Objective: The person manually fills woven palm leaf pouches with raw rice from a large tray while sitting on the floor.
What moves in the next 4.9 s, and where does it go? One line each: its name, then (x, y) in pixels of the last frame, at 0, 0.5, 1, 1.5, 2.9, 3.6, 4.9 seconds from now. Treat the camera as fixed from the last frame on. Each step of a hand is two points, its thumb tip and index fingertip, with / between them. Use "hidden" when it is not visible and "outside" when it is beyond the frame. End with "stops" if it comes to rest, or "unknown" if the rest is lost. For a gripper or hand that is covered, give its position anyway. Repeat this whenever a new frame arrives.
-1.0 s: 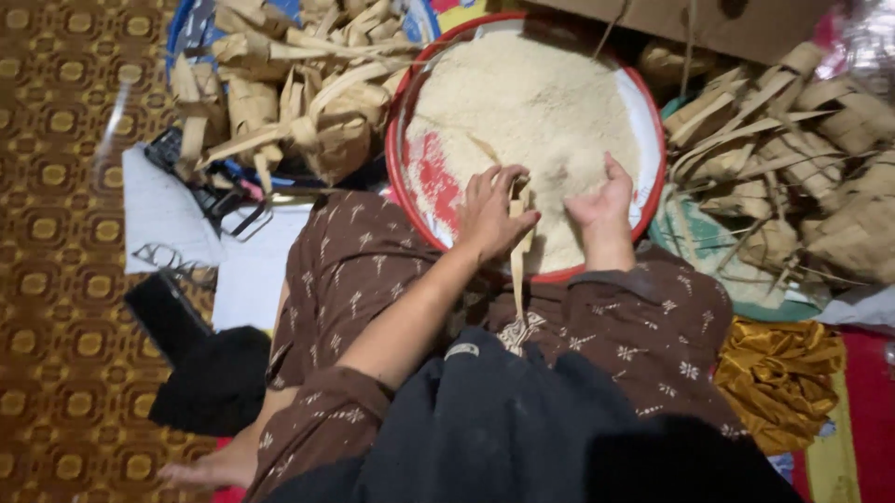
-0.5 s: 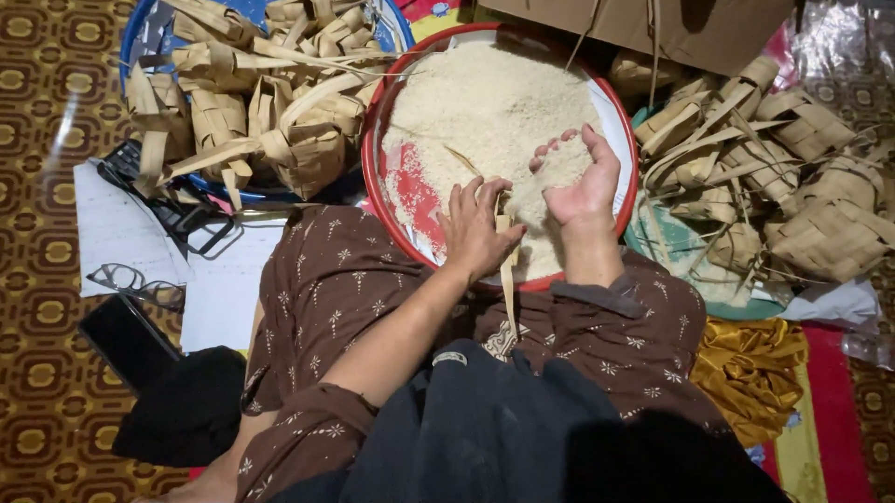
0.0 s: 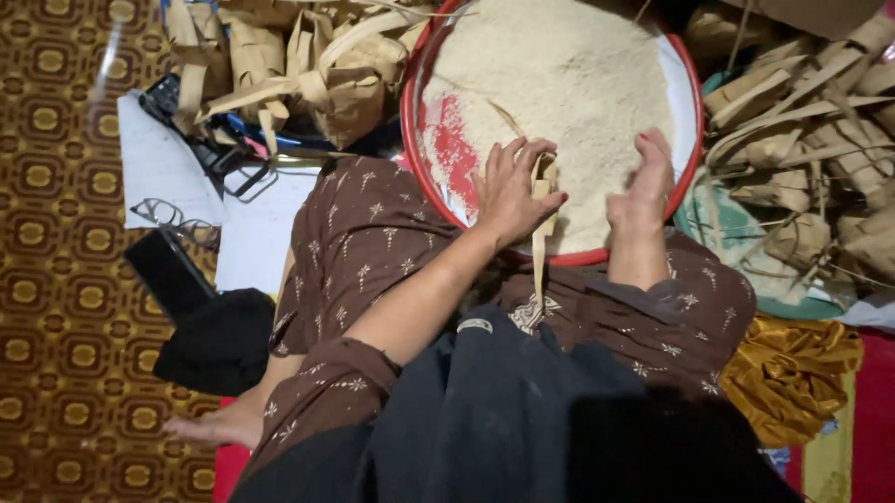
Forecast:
right hand: (639, 139)/(652, 129) (627, 131)/(601, 122) (668, 85)/(637, 104) (619, 157)/(612, 153) (613, 144)/(595, 145) (658, 98)/(625, 112) (674, 80)/(639, 89)

